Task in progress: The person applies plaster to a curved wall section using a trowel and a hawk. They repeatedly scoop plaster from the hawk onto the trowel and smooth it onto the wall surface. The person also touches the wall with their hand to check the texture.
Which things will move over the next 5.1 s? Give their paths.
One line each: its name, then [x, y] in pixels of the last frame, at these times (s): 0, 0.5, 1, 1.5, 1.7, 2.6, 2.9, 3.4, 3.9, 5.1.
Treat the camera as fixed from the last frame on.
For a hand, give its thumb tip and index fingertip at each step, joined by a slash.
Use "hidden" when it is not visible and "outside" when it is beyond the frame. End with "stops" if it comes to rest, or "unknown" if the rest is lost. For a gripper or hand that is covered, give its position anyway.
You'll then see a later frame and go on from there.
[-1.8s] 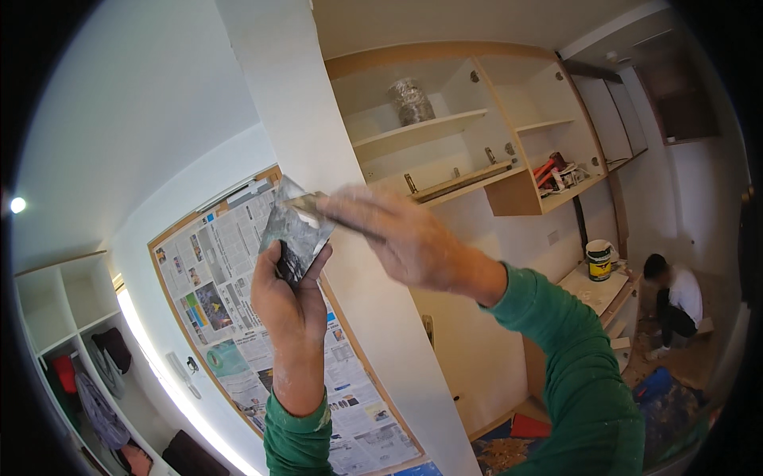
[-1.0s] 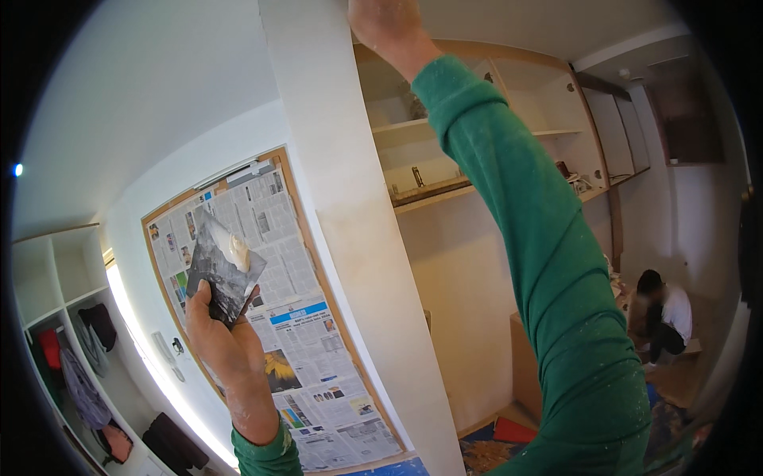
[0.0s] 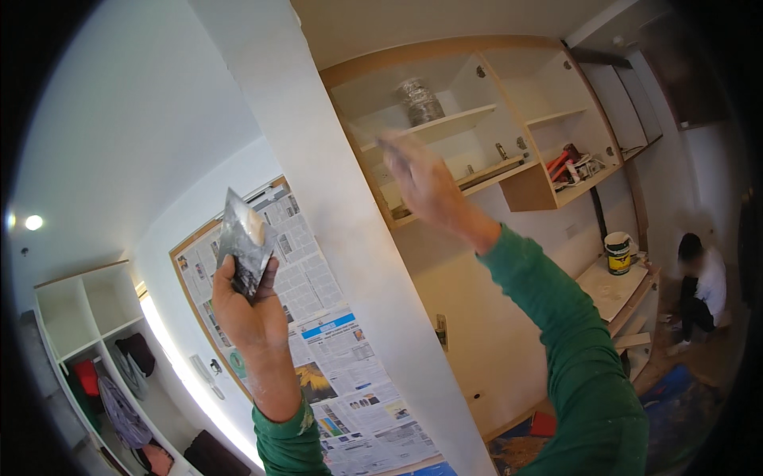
metal plaster scraper blade: [247, 243] [165, 328] [143, 401] [150, 421] [178, 401] [327, 329] [311, 287] [301, 265] [225, 294] [207, 334]
dark metal plaster scraper blade: [372, 139] [343, 92] [327, 54] [320, 20] [341, 11] [431, 290] [401, 266] [373, 270] [306, 9] [313, 51]
left hand: [228, 260]/[236, 244] [151, 346]/[156, 335] [135, 417]/[137, 406] [140, 432]/[141, 421] [170, 418]/[172, 408] [307, 336]/[315, 318] [282, 299]/[284, 281] [280, 285]/[274, 270] [207, 309]/[205, 291] [190, 348]/[190, 341]
right hand: [394, 157]/[377, 135] [351, 101]/[343, 87] [335, 63]/[328, 49] [329, 38]/[327, 28] [350, 24]/[350, 13] [430, 277]/[420, 272] [430, 271]/[404, 260] [406, 277]/[370, 275] [337, 14]/outside [338, 56]/[309, 43]

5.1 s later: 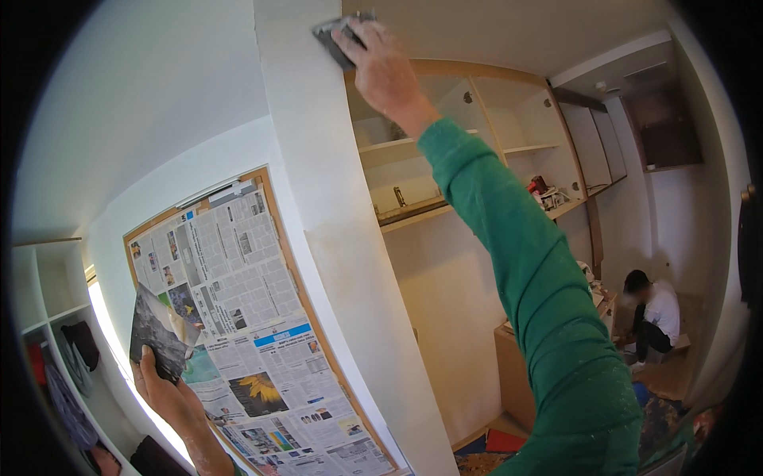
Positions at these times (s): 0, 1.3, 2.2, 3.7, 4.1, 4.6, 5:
metal plaster scraper blade: [162, 333] [164, 338] [258, 225] [221, 314] [191, 314] [134, 345] [129, 357]
dark metal plaster scraper blade: [341, 38] hidden [373, 194] [343, 75] [372, 77] [348, 47] [357, 7]
left hand: [143, 348]/[141, 340] [147, 355]/[148, 344] [237, 237]/[251, 220] [198, 323]/[202, 313] [168, 322]/[175, 307] [113, 363]/[118, 355] [111, 375]/[114, 365]
right hand: [364, 50]/[340, 29] outside [394, 213]/[376, 186] [364, 82]/[352, 63] [378, 89]/[378, 74] [350, 55]/[349, 47] outside

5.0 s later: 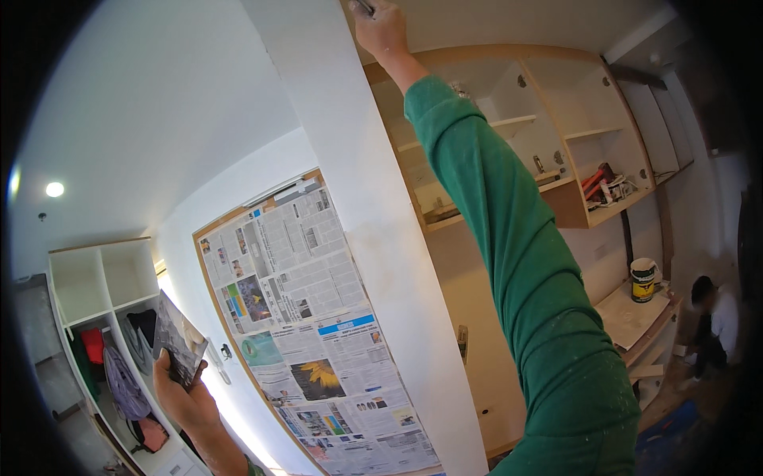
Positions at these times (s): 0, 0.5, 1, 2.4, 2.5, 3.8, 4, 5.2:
metal plaster scraper blade: [179, 340] [297, 353] [329, 379] [306, 131] [304, 127] [296, 93] [294, 90] [228, 107]
dark metal plaster scraper blade: [364, 6] [478, 142] [394, 424] outside outside outside outside outside
left hand: [160, 354]/[164, 346] [274, 361]/[286, 345] [309, 376]/[325, 364] [307, 158]/[301, 136] [306, 155]/[300, 133] [300, 118]/[292, 95] [297, 114]/[290, 91] [233, 129]/[228, 112]
right hand: outside [485, 159]/[472, 138] [393, 407]/[401, 394] outside outside outside outside outside

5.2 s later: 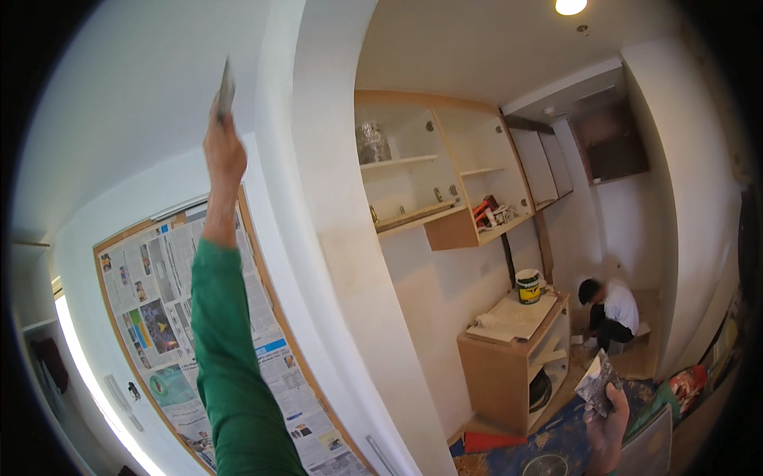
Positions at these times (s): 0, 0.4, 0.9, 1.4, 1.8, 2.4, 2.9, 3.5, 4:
metal plaster scraper blade: [225, 89] [310, 358] [436, 463] outside outside outside outside outside outside
dark metal plaster scraper blade: [597, 383] [547, 402] [472, 466] outside outside hidden outside outside hidden
left hand: [225, 113]/[219, 96] [270, 351]/[284, 336] [421, 457]/[440, 456] outside outside outside outside outside outside
right hand: [609, 384]/[601, 376] [564, 399]/[546, 392] [488, 458]/[479, 451] outside outside unknown

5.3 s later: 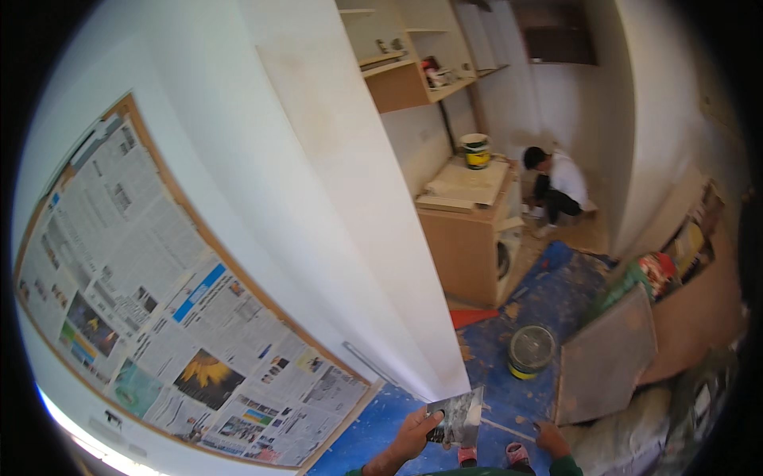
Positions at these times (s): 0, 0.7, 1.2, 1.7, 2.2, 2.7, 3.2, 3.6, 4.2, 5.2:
metal plaster scraper blade: [455, 419] [452, 385] [476, 358] [492, 360] [494, 368] [526, 340] [551, 328] [555, 328] [535, 322] [541, 314]
dark metal plaster scraper blade: [535, 426] [539, 375] [529, 360] [521, 376] [525, 374] [549, 354] [572, 344] [573, 348] [559, 339] [565, 335]
left hand: [438, 414]/[450, 410] [446, 390]/[442, 375] [471, 368]/[468, 361] [490, 368]/[493, 365] [499, 380]/[495, 373] [433, 361]/[423, 320] [391, 309]/[379, 264] [425, 356]/[415, 316] [433, 357]/[416, 320] [279, 10]/outside
right hand: [536, 437]/[533, 424] [540, 375]/[539, 377] [541, 350]/[522, 355] [530, 373]/[517, 379] [538, 369]/[521, 376] [560, 349]/[546, 352] [581, 340]/[567, 347] [581, 351]/[575, 347] [564, 338]/[559, 340] [569, 334]/[559, 333]

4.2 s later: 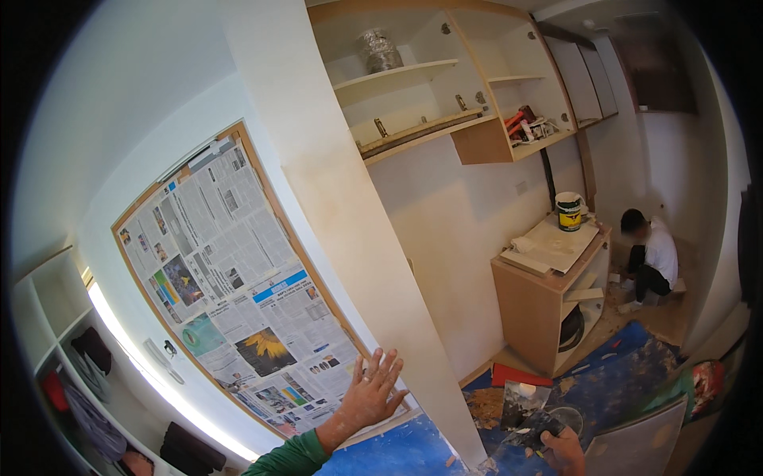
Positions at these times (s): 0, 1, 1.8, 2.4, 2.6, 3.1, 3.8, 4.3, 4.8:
metal plaster scraper blade: [525, 405] [533, 400] [555, 382] [526, 409] [499, 448] outside outside outside outside
dark metal plaster scraper blade: [539, 430] [548, 429] [566, 415] [524, 448] outside outside outside outside outside
left hand: [405, 395]/[399, 362] [299, 129]/[287, 84] [505, 443]/[513, 428] [476, 469]/[490, 466] outside outside outside outside outside
right hand: [543, 432]/[540, 431] [550, 430]/[545, 424] [576, 418]/[566, 403] [531, 455]/[530, 442] outside outside outside outside outside

